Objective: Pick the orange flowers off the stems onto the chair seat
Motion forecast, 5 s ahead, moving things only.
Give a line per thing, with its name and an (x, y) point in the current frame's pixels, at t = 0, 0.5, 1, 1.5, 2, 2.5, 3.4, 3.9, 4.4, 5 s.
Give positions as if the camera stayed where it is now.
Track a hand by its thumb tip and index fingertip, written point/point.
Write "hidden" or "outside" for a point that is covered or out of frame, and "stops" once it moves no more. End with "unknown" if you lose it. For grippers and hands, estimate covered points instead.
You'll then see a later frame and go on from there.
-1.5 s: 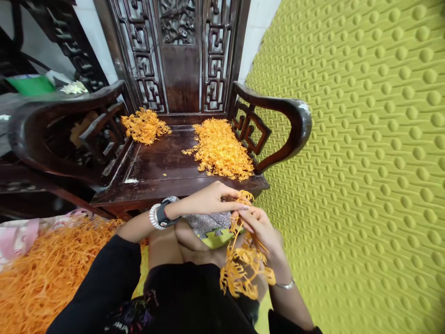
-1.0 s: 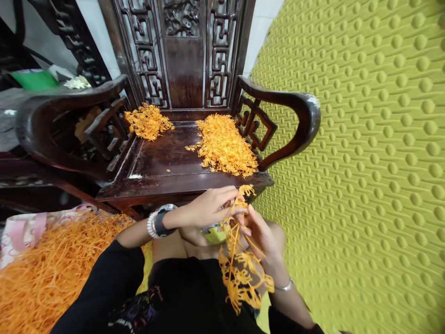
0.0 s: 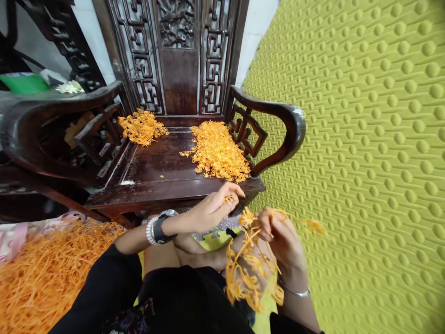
orange flower sprig: (252, 255) (275, 264) (268, 231) (270, 262) (275, 256) (268, 242) (225, 251) (170, 257) (185, 250) (201, 242)
left hand: (239, 201)/(243, 200) (252, 236)/(234, 239) (213, 140)/(209, 148) (232, 147)/(228, 137) unknown
right hand: (270, 214)/(266, 233) (287, 219)/(278, 242) (309, 202)/(295, 208) (299, 228)/(289, 234) (291, 232)/(283, 237) (287, 214)/(284, 230) (221, 223)/(216, 230) (148, 240)/(143, 244) unknown

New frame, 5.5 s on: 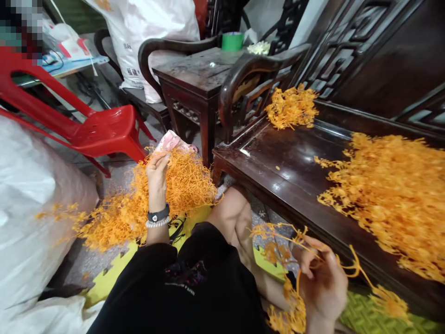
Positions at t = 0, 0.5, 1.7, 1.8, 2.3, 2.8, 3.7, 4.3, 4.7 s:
orange flower sprig: (292, 269) outside outside outside (312, 281) (331, 286) (308, 271) (306, 278) (307, 300)
left hand: (169, 158)/(167, 156) (416, 162)/(411, 164) (201, 168)/(196, 167) (196, 169)/(189, 162) (322, 246)/(307, 254) (347, 297)/(324, 302) (205, 211)/(208, 206) (316, 277)/(304, 273) (324, 275)/(288, 271)
right hand: (328, 250)/(304, 241) (387, 331)/(351, 300) outside outside (308, 313)/(306, 284) (359, 299)/(339, 272) (329, 258)/(320, 259) (324, 267)/(314, 263) (354, 292)/(325, 287)

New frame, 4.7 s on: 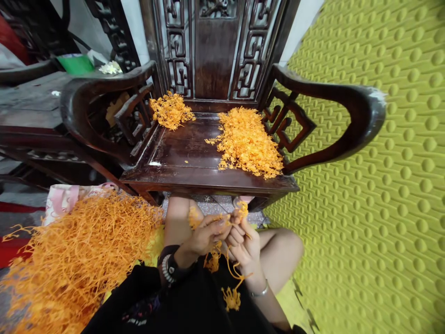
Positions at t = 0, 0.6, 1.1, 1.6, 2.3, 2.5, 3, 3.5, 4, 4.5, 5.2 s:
orange flower sprig: (228, 243) (235, 235) (236, 249) (237, 256) (231, 230) (225, 227) (236, 249) (280, 243) (280, 240) (272, 215) (240, 223)
left hand: (225, 219)/(216, 233) (222, 215)/(228, 223) (229, 220)/(222, 235) (222, 208)/(212, 229) (209, 206)/(214, 207) (227, 218)/(222, 220) (191, 199)/(194, 219) (267, 134)/(256, 142) (267, 123)/(259, 120) (272, 229)/(272, 218) (239, 198)/(236, 206)
right hand: (241, 215)/(236, 223) (234, 225)/(238, 239) (225, 232)/(234, 245) (258, 229)/(254, 246) (223, 229)/(225, 204) (223, 225)/(216, 215) (241, 248)/(243, 263) (303, 221)/(297, 216) (326, 229)/(324, 224) (306, 214)/(309, 206) (248, 209)/(248, 208)

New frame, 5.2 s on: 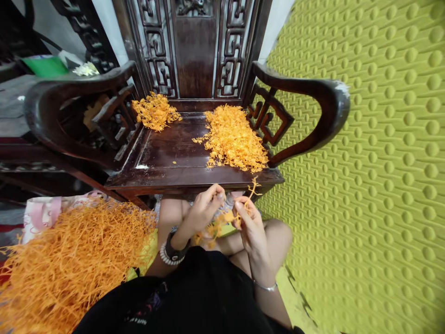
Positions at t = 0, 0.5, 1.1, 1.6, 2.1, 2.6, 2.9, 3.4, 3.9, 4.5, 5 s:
orange flower sprig: (228, 218) (245, 212) (265, 233) (270, 258) (280, 216) (275, 207) (269, 226) (249, 198) (247, 199) (258, 204) (326, 228)
left hand: (225, 194)/(224, 202) (238, 190)/(237, 200) (284, 157)/(282, 162) (231, 105)/(230, 116) (235, 135)/(236, 135) (275, 185)/(274, 186) (263, 219)/(262, 208) (243, 195)/(240, 199) (246, 196)/(246, 200) (217, 188)/(222, 191) (149, 170)/(151, 169)
right hand: (235, 203)/(236, 203) (251, 205)/(248, 205) (287, 202)/(288, 203) (301, 223)/(300, 225) (311, 208)/(318, 201) (307, 199)/(312, 190) (302, 194)/(308, 185) (299, 205)/(287, 207) (251, 206)/(245, 202) (255, 204)/(246, 206) (328, 224)/(311, 226)

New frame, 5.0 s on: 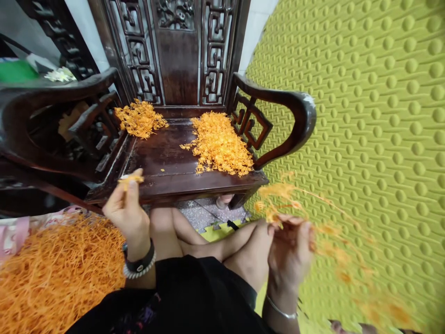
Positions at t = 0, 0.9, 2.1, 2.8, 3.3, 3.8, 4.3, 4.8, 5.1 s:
orange flower sprig: (306, 223) (247, 208) (287, 203) (274, 196) (283, 212) (382, 247) (281, 191) (261, 187) (251, 189)
right hand: (307, 219)/(294, 222) (259, 193)/(258, 208) (319, 200)/(312, 215) (295, 189)/(295, 205) (316, 209)/(299, 222) (381, 251)/(379, 258) (304, 186)/(298, 196) (272, 177)/(264, 187) (261, 180)/(249, 190)

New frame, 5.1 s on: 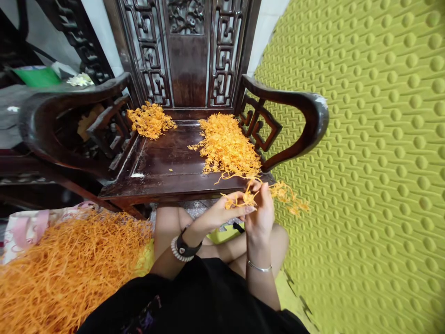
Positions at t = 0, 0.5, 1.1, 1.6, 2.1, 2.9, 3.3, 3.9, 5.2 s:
orange flower sprig: (259, 191) (276, 199) (281, 209) (278, 203) (264, 202) (318, 198) (294, 172) (297, 187) (274, 180)
left hand: (255, 208)/(251, 202) (249, 227)/(251, 237) (250, 242)/(241, 264) (246, 235)/(246, 250) (251, 229)/(253, 235) (232, 144)/(229, 155) (236, 135)/(230, 124) (252, 213)/(238, 226) (259, 169)/(256, 160)
right hand: (269, 182)/(257, 192) (291, 186)/(275, 199) (315, 191)/(287, 205) (301, 188)/(276, 204) (274, 184)/(259, 200) (344, 192)/(321, 194) (314, 164)/(295, 172) (318, 176)/(305, 182) (250, 186)/(246, 202)

